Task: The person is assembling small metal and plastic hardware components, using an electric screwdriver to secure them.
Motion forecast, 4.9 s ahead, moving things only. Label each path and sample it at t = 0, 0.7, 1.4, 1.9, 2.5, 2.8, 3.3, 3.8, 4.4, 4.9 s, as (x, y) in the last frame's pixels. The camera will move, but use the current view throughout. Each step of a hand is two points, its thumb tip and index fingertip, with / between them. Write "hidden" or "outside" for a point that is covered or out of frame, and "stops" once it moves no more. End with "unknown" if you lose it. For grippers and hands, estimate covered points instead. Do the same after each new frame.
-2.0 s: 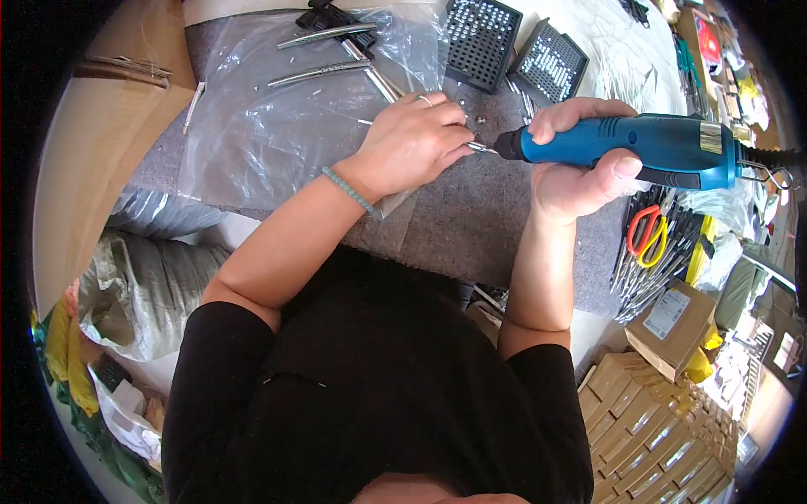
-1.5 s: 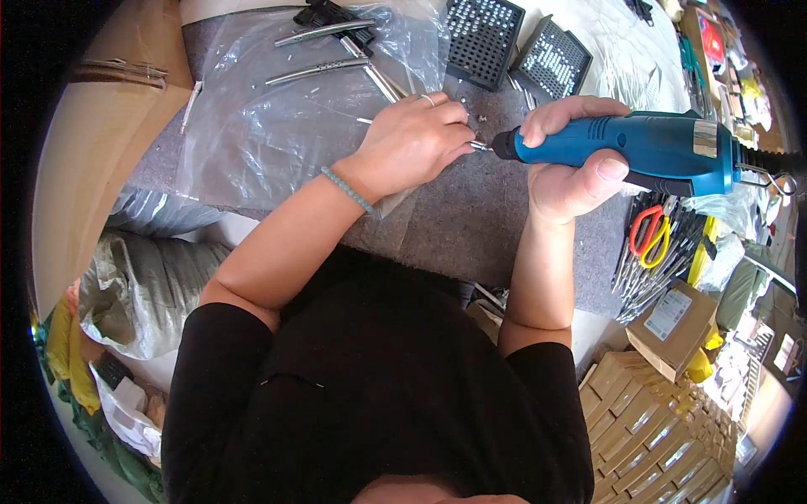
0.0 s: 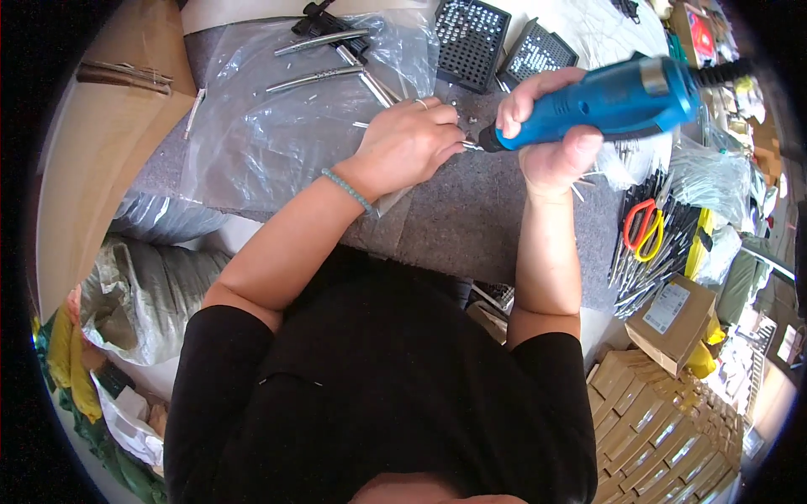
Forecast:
blue electric screwdriver: (598, 106) (711, 53) (679, 40) stops
metal tube assembly with thin rod: (465, 144) (465, 132) (408, 146) (380, 157) (452, 227) (486, 246) (482, 165) (454, 166) (386, 190) (402, 182)
black plastic clip piece: hidden outside outside outside outside outside outside (270, 15) (300, 130) (330, 137)
left hand: (458, 153)/(456, 141) (453, 139)/(459, 122) (387, 144)/(400, 138) (362, 137)/(385, 130) (458, 243)/(471, 231) (301, 86)/(301, 77) (325, 17)/(316, 9) (286, 46)/(292, 36) (297, 122)/(334, 104) (345, 144)/(365, 130)

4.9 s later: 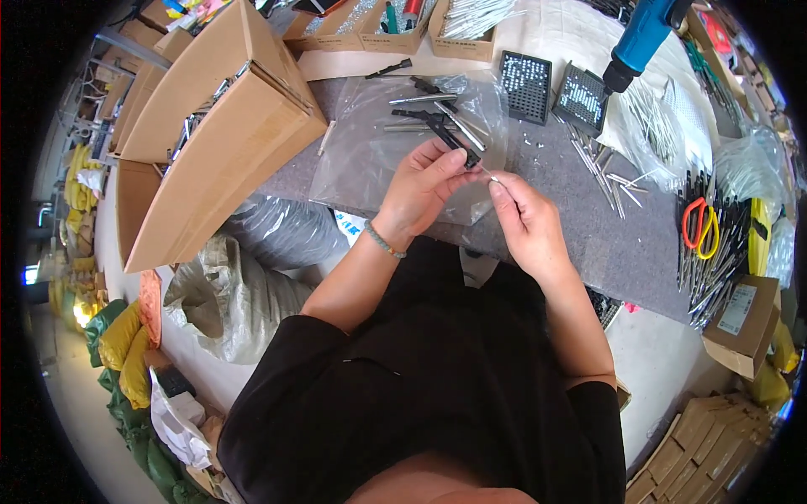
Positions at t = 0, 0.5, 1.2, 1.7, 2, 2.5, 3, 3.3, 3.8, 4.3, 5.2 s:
metal tube assembly with thin rod: (493, 180) (505, 192) (509, 184) (511, 186) (511, 187) (508, 188) (505, 192) (505, 188) (511, 192) (587, 209) hidden
black plastic clip piece: (448, 136) (469, 162) (478, 152) (487, 157) (486, 159) (479, 157) (478, 160) (469, 155) (468, 156) (584, 182) hidden
left hand: (452, 154)/(464, 146) (490, 188)/(495, 166) (492, 178)/(504, 165) (492, 178)/(508, 172) (494, 178)/(509, 174) (489, 178)/(506, 173) (486, 184)/(502, 177) (482, 176)/(498, 169) (478, 174)/(495, 167) (484, 184)/(498, 180) (441, 224)/(451, 206)
right hand: (493, 192)/(489, 178) (496, 200)/(504, 190) (511, 197)/(509, 184) (514, 197)/(507, 187) (513, 197)/(509, 184) (507, 194)/(506, 183) (501, 199)/(507, 189) (500, 194)/(510, 183) (507, 201)/(518, 190) (582, 223)/(595, 208) (730, 279)/(738, 282)

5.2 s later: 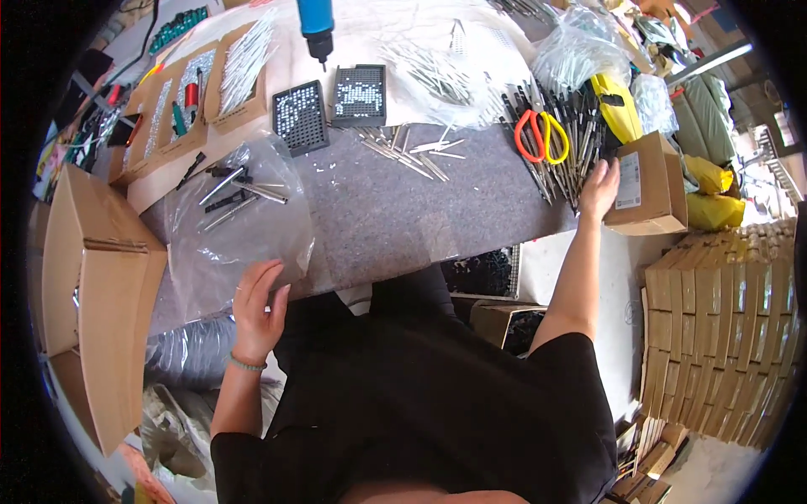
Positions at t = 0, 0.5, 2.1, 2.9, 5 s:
red and yellow scissors: (540, 131) (536, 126) (497, 81) stops
clear bag of thin metal rods: (441, 81) (441, 81) (471, 44) (492, 76) hidden
left hand: (283, 287)/(279, 269) (299, 302)/(291, 285) (321, 276)/(322, 260) (318, 275)/(319, 261) (186, 289)/(188, 271)
right hand: (603, 162)/(615, 160) (536, 135)/(553, 133) (508, 44)/(505, 44) (507, 70)/(501, 68) (470, 274)/(473, 268)

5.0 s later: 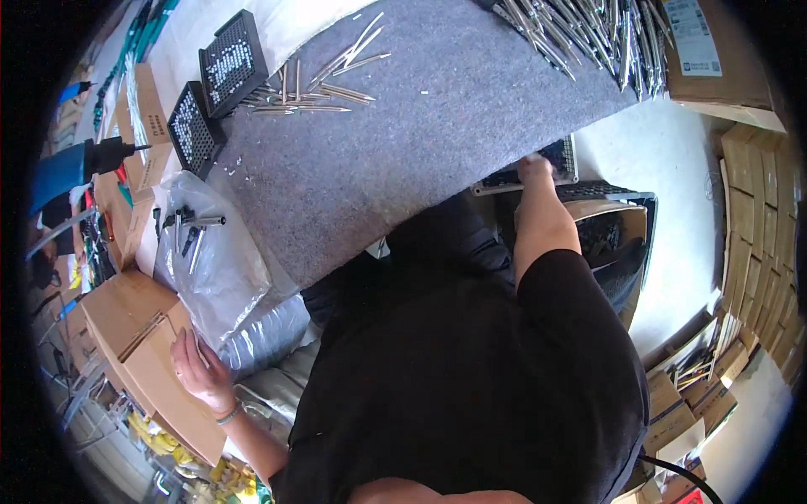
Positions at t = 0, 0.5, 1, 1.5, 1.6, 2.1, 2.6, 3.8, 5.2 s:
black perforated screw tray: (233, 63) (233, 63) (233, 63) (233, 63) (233, 63) (233, 63) (229, 62) (273, 1) (273, 1)
black perforated screw tray: (195, 129) (195, 129) (195, 129) (195, 129) (195, 129) (195, 129) (190, 128) (192, 123) (257, 48)
bunch of short metal rods: (313, 86) (313, 86) (310, 68) (331, 73) (340, 68) (344, 39) (356, 54) stops
left hand: (196, 336)/(188, 325) (256, 308)/(249, 297) (324, 271)/(316, 269) (302, 264)/(289, 261) (301, 259)/(288, 255) (229, 186)/(220, 174) (236, 142)/(226, 144) (232, 124)/(225, 133) (284, 254)/(270, 251)
right hand: (523, 159)/(526, 150) (604, 143)/(610, 142) (292, 88)/(323, 42) (284, 84)/(288, 59) (289, 76)/(292, 59) (371, 46)/(369, 33) (268, 71)/(264, 63) (252, 95)/(252, 88) (268, 143)/(254, 133)

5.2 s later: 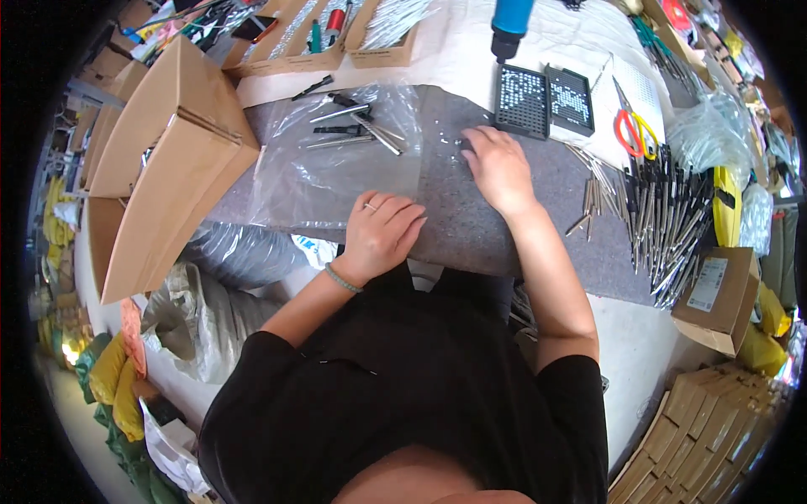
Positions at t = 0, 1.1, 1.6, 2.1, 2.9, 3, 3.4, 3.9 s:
left hand: (417, 222)/(420, 211) (370, 205)/(370, 193) (369, 205)/(368, 193) unknown
right hand: (472, 151)/(471, 135) (450, 123)/(455, 123) (507, 133)/(505, 125) (459, 130)/(462, 128) (455, 149)/(457, 145) (450, 143)/(453, 140) (522, 115)/(527, 112) (352, 138)/(358, 87)

